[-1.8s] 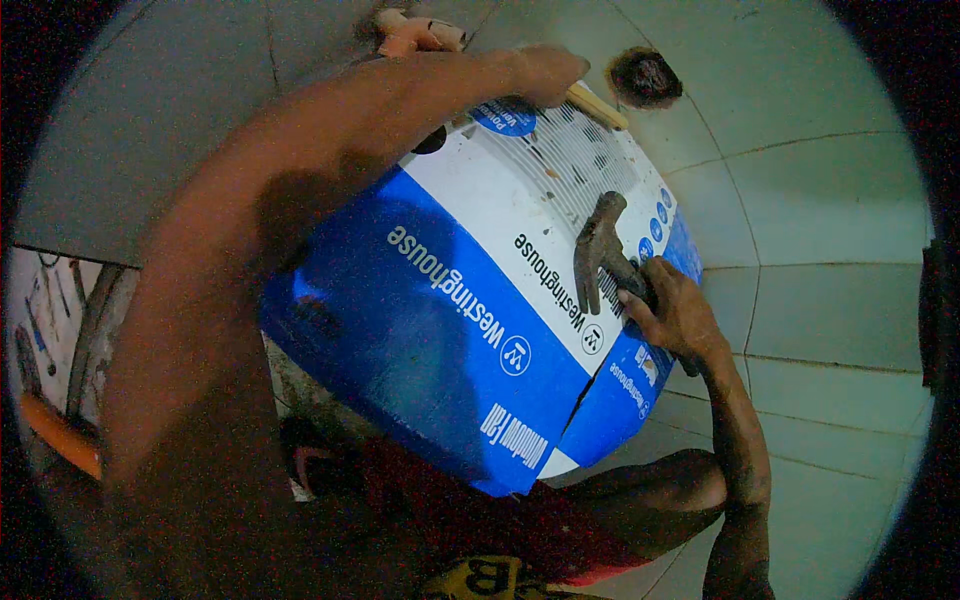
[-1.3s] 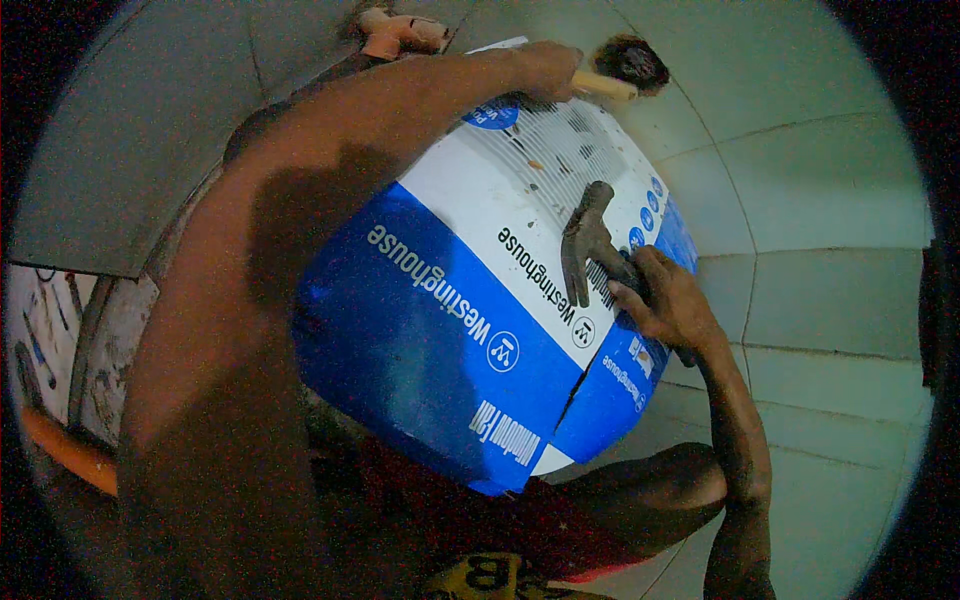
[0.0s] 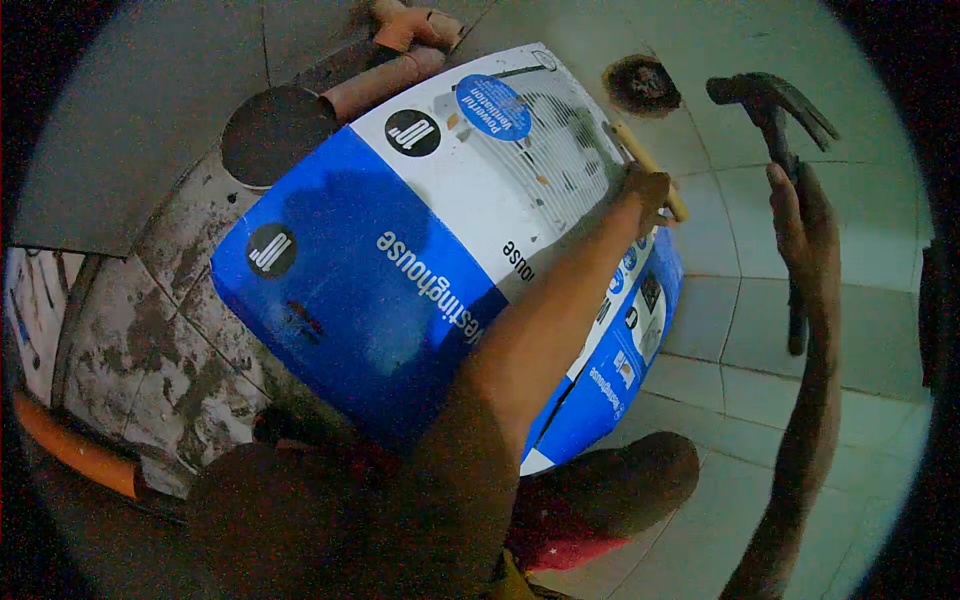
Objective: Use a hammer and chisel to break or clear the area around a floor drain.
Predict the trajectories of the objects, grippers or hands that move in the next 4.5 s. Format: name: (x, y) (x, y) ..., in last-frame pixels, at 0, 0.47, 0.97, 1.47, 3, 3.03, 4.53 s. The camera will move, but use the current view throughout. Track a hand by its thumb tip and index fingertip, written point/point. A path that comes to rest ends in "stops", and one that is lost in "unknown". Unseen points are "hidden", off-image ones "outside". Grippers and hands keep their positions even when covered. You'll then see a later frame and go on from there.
claw hammer with black handle: (783, 154) (696, 84) (688, 103) (688, 109) (660, 107) (660, 102) (680, 93)
chisel with yellowish handle: (641, 157) (634, 147) (654, 150) (650, 147) (627, 137) (623, 129) (628, 142)
left hand: (658, 181)/(657, 173) (654, 202)/(660, 183) (667, 174)/(666, 169) (658, 188)/(650, 177) (645, 155)/(630, 143) (648, 152)/(635, 142) (654, 171)/(646, 159)
right hand: (765, 153)/(765, 157) (706, 103)/(718, 87) (674, 108)/(682, 85) (666, 108)/(681, 94) (656, 123)/(666, 101) (660, 125)/(669, 103) (679, 111)/(699, 103)

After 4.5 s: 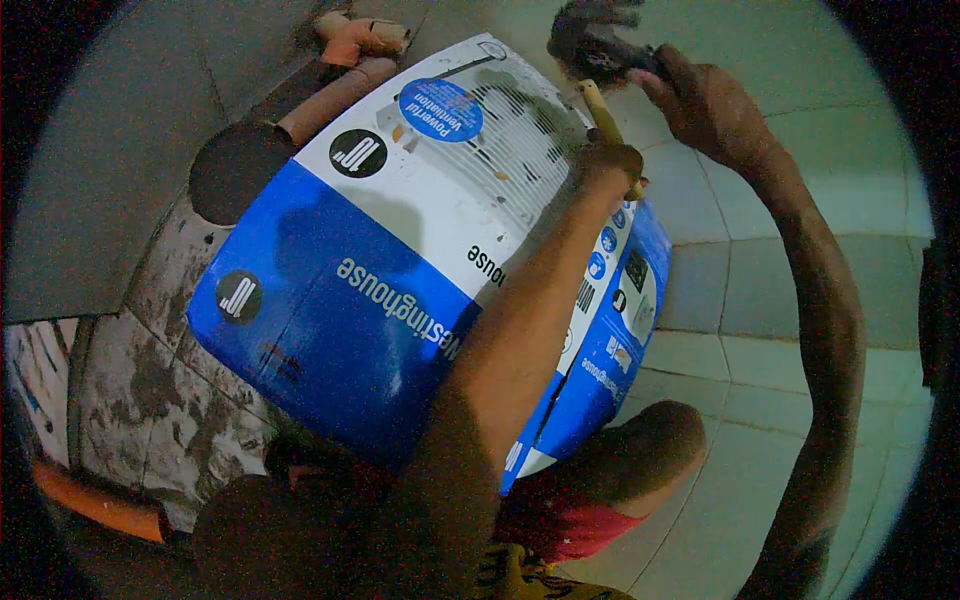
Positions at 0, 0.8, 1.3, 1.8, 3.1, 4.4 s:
claw hammer with black handle: (645, 61) (571, 62) (665, 74) (607, 60) (642, 82) (635, 78)
chisel with yellowish handle: (605, 120) (577, 96) (632, 115) (601, 104) (615, 121) (609, 116)
left hand: (635, 146)/(626, 135) (611, 125)/(584, 105) (663, 168)/(639, 123) (649, 132)/(637, 132) (646, 178)/(633, 173) (627, 156)/(619, 154)
right hand: (647, 81)/(667, 69) (572, 84)/(589, 58) (666, 99)/(682, 81) (614, 75)/(622, 52) (646, 95)/(657, 73) (649, 101)/(664, 79)

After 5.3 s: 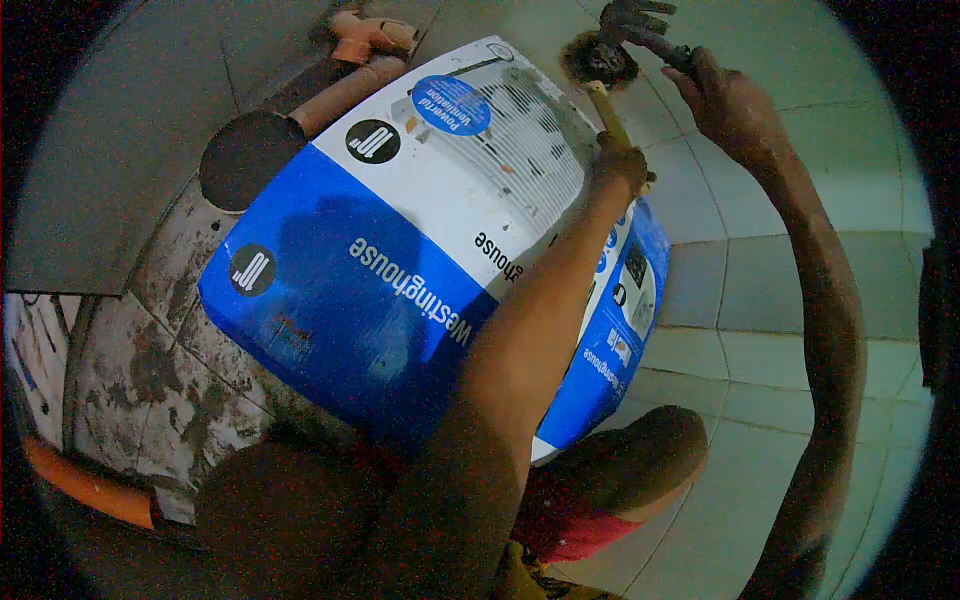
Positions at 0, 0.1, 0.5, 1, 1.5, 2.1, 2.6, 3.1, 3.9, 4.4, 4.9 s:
claw hammer with black handle: (675, 57) (633, 31) (623, 72) (620, 70) (630, 84) (662, 56) (625, 63) (619, 78) (607, 25) (649, 76) (679, 59)
chisel with yellowish handle: (610, 120) (578, 101) (596, 108) (607, 110) (615, 113) (601, 101) (606, 106) (607, 107) (584, 99) (634, 117) (662, 121)
left hand: (638, 181)/(630, 171) (599, 125)/(609, 127) (630, 130)/(622, 137) (635, 162)/(626, 155) (639, 160)/(633, 156) (590, 108)/(622, 127) (647, 154)/(651, 157) (636, 156)/(629, 156) (608, 124)/(604, 130) (657, 148)/(644, 136) (679, 159)/(668, 148)
right hand: (679, 76)/(697, 64) (639, 49)/(658, 31) (633, 86)/(640, 58) (631, 95)/(648, 77) (643, 92)/(657, 76) (669, 77)/(688, 59) (635, 88)/(654, 74) (634, 93)/(647, 75) (616, 45)/(628, 20) (661, 83)/(665, 61) (685, 84)/(698, 63)

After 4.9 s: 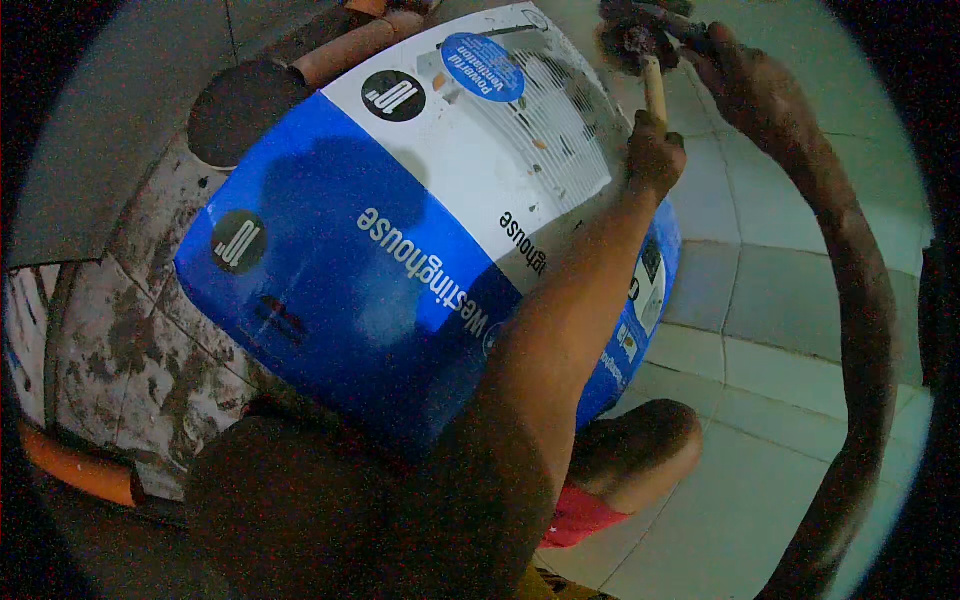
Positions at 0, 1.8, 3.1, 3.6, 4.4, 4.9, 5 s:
claw hammer with black handle: (693, 36) (720, 86) (563, 190) (576, 196) (563, 197) stops
chisel with yellowish handle: (655, 97) (614, 73) (505, 11) (490, 41) (548, 84) stops
left hand: (672, 138)/(660, 126) (593, 98)/(583, 94) (440, 7)/outside (456, 60)/(464, 37) (563, 58)/(563, 53) (570, 43)/(564, 38) (566, 43)/(557, 39)
right hand: (698, 62)/(712, 43) (689, 78)/(710, 82) (564, 212)/(582, 196) (563, 204)/(593, 190) (556, 210)/(584, 186) stops

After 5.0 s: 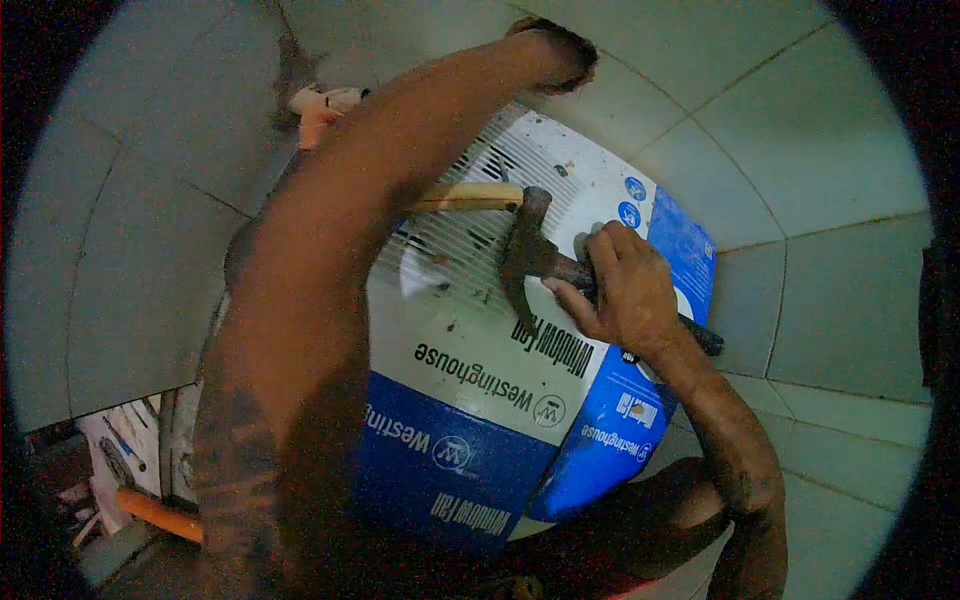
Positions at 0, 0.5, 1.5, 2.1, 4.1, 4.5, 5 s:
claw hammer with black handle: (573, 273) (574, 268) (571, 255) (588, 253) (585, 242) (580, 176) (575, 134)
chisel with yellowish handle: (466, 196) (466, 196) (445, 205) (451, 206) (459, 91) (464, 78) (458, 71)
left hand: (569, 71)/(561, 68) (560, 73)/(551, 63) (446, 206)/(447, 172) (453, 195)/(450, 168) (441, 72)/(454, 55) (444, 64)/(469, 47) (448, 71)/(459, 42)
right hand: (567, 285)/(596, 249) (565, 283)/(595, 249) (565, 274)/(597, 245) (574, 265)/(607, 244) (571, 262)/(613, 245) (599, 198)/(621, 157) (593, 146)/(601, 103)

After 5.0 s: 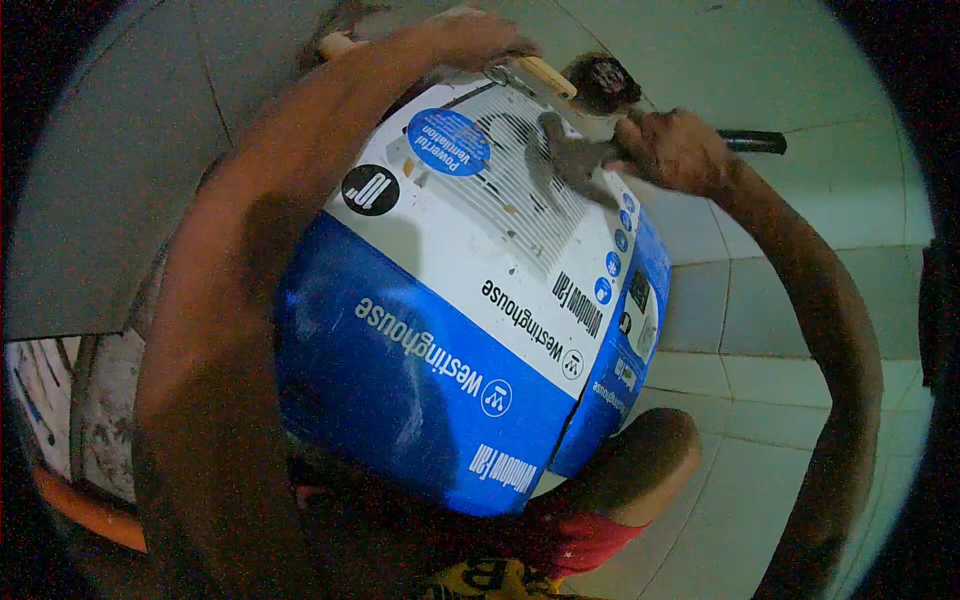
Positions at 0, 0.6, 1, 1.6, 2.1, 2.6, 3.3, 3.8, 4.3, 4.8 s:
claw hammer with black handle: (614, 150) (622, 131) (627, 135) (589, 203) (579, 223) (592, 220) stops
chisel with yellowish handle: (542, 70) (548, 67) (558, 72) (517, 86) (482, 87) (501, 92) (493, 101) stops
left hand: (511, 67)/(528, 47) (511, 51)/(542, 45) (529, 64)/(549, 54) (495, 80)/(514, 64) (466, 91)/(468, 68) (462, 93)/(461, 76) (460, 109)/(454, 89) stops
right hand: (625, 162)/(641, 134) (625, 136)/(641, 110) (632, 151)/(649, 129) (579, 221)/(614, 208) (565, 234)/(597, 228) (578, 228)/(609, 223) (576, 228)/(603, 220) stops

